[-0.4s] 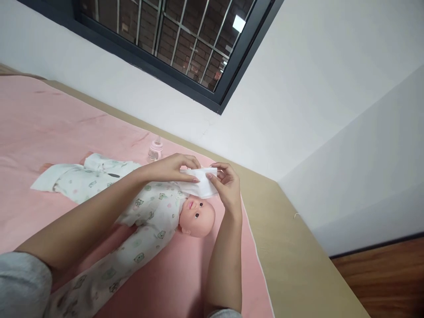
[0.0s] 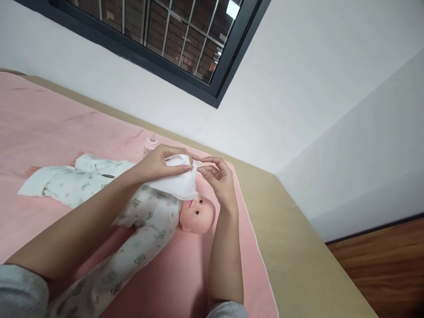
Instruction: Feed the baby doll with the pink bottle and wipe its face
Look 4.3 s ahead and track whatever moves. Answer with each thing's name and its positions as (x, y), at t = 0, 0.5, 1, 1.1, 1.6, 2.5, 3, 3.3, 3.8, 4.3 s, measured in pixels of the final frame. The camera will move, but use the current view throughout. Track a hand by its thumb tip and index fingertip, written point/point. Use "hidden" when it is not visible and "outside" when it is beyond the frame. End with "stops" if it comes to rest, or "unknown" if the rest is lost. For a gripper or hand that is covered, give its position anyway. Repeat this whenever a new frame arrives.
white tissue: (179, 179) (178, 192) (182, 195) (182, 194) (184, 200) (183, 193) (186, 197) (186, 200) (184, 200) (185, 196)
left hand: (194, 168)/(193, 169) (190, 190)/(190, 192) (186, 192)/(192, 195) (186, 191)/(191, 196) (185, 197)/(190, 203) (183, 188)/(193, 195) (184, 190)/(194, 199) (181, 192)/(192, 204) (180, 193)/(190, 204) (183, 192)/(190, 200)
right hand: (201, 169)/(205, 161) (208, 172)/(208, 171) (205, 181)/(205, 181) stops

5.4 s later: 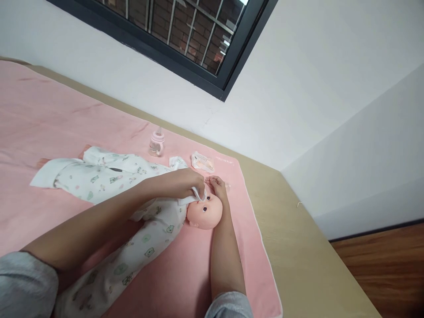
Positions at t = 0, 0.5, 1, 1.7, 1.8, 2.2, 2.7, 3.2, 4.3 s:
white tissue: (192, 196) (197, 195) (194, 185) (189, 170) (193, 170) (187, 179) (212, 178) (205, 159) (204, 161)
left hand: (189, 190)/(199, 202) (197, 191)/(195, 197) unknown
right hand: (210, 178)/(210, 177) (210, 179)/(210, 177) (210, 177)/(211, 176) (189, 180)/(195, 155) (190, 177)/(194, 157) (190, 172)/(194, 162) (221, 173)/(211, 173) (209, 159)/(208, 151) (234, 168)/(231, 165)

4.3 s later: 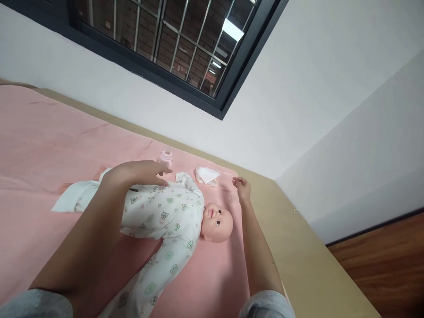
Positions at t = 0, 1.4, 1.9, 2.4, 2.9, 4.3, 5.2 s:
pink baby bottle: (166, 160) (166, 160) (166, 160) (166, 160) (169, 161) (207, 182) (213, 185)
clear bottle cap: (225, 193) (229, 199) (229, 198) (230, 197) (231, 197) (224, 176) (221, 177)
left hand: (166, 183)/(170, 171) (157, 183)/(155, 184) (160, 177)/(161, 177) (167, 161)/(162, 143) (172, 164)/(169, 153) (207, 190)/(211, 160) (214, 196)/(216, 167)
right hand: (237, 181)/(234, 178) (227, 200)/(237, 194) (226, 200)/(236, 194) (227, 200)/(236, 194) (228, 200)/(237, 192) (217, 186)/(227, 167) (201, 199)/(224, 167)

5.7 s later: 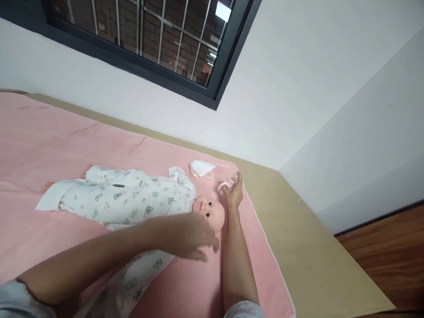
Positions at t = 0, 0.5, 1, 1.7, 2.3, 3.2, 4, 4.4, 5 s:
left hand: (207, 254)/(214, 251) (183, 291)/(200, 283) (184, 294)/(199, 281) (184, 298)/(199, 280) (186, 297)/(199, 280) (185, 298)/(200, 279) stops
right hand: (226, 186)/(238, 171) (228, 187)/(239, 174) (228, 187)/(240, 175) (229, 187)/(239, 174) (228, 187)/(239, 174) (228, 187)/(238, 173) (227, 188)/(243, 176) (232, 190)/(245, 181) (234, 197)/(230, 193)

